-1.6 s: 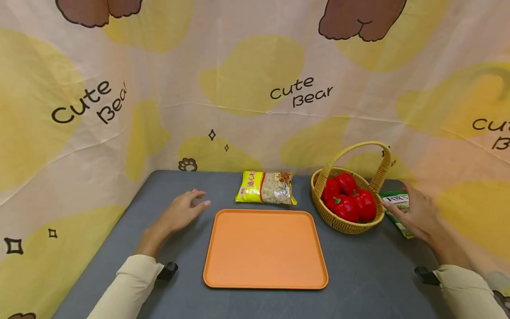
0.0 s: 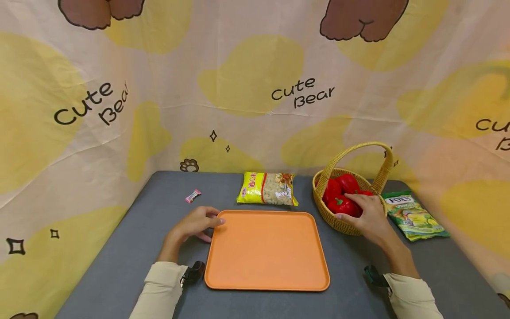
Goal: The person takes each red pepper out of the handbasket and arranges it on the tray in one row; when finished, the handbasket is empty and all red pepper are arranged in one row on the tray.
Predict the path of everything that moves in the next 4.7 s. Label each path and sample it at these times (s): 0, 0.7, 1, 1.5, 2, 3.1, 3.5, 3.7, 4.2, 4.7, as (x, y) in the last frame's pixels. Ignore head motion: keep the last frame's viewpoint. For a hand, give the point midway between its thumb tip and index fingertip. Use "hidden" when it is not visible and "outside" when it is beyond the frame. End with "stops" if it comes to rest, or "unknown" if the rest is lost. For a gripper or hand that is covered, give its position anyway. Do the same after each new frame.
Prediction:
red bell pepper: (343, 207) (345, 207) (347, 205) (352, 200) (327, 204) (259, 218) (245, 219) (239, 218) (232, 218) (232, 218)
right hand: (339, 205) (341, 206) (348, 203) (357, 197) (333, 201) (260, 215) (246, 216) (241, 216) (232, 216) (234, 215)

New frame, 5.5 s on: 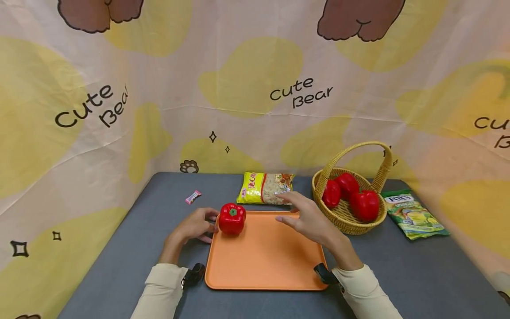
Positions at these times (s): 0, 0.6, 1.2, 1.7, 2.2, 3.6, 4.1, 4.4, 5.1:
red bell pepper: (364, 206) (364, 206) (364, 206) (365, 204) (364, 204) (359, 193) (352, 193) (340, 194) (307, 207)
right hand: (273, 208) (315, 198) (348, 191) (359, 194) (359, 197) (360, 188) (353, 189) (342, 191) (307, 206)

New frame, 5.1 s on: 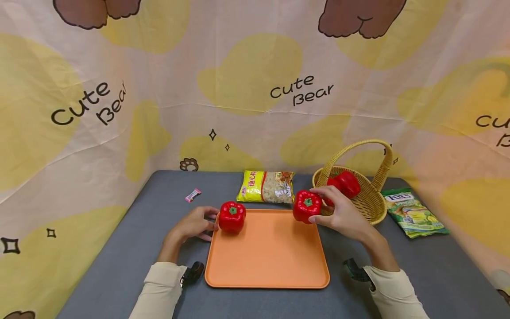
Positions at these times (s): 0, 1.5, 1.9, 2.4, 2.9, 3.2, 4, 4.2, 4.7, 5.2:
red bell pepper: (308, 206) (263, 217) stops
right hand: (307, 205) (262, 216) (260, 215) (259, 215) (264, 214) (276, 215) (321, 202) (327, 197) (331, 184) (329, 181)

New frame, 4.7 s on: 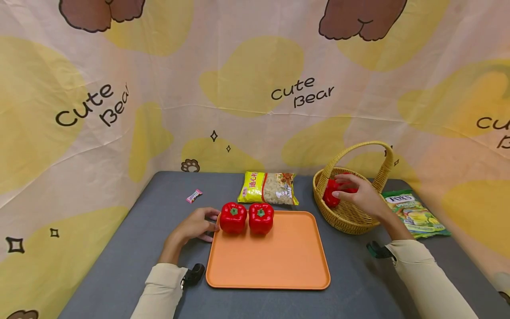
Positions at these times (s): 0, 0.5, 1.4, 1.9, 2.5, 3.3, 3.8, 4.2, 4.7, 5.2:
red bell pepper: (331, 193) (332, 193) (335, 197) (335, 200) (338, 202) (344, 198) (326, 202) (312, 206) (298, 213) (293, 215)
right hand: (332, 185) (329, 183) (336, 192) (334, 195) (338, 194) (344, 191) (326, 197) (310, 203) (296, 210) (291, 215)

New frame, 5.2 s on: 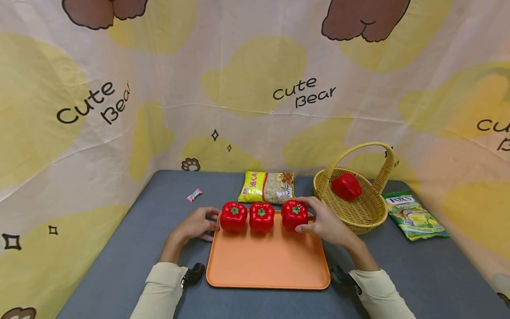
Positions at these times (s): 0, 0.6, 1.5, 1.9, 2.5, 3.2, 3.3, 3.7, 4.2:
right hand: (292, 215) (291, 216) (290, 217) (289, 217) (304, 206) (337, 188) (338, 186) stops

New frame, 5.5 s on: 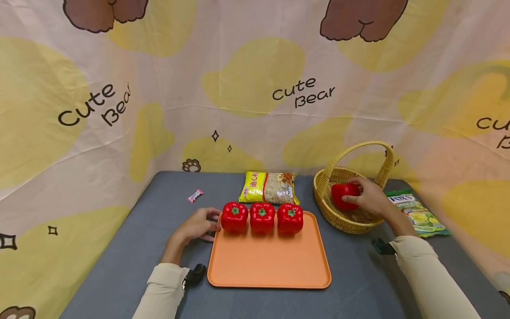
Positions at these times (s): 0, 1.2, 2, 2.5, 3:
red bell pepper: (345, 197) (344, 197) (325, 207) (318, 214) (315, 217)
right hand: (342, 191) (348, 196) (327, 207) (320, 215) (317, 218)

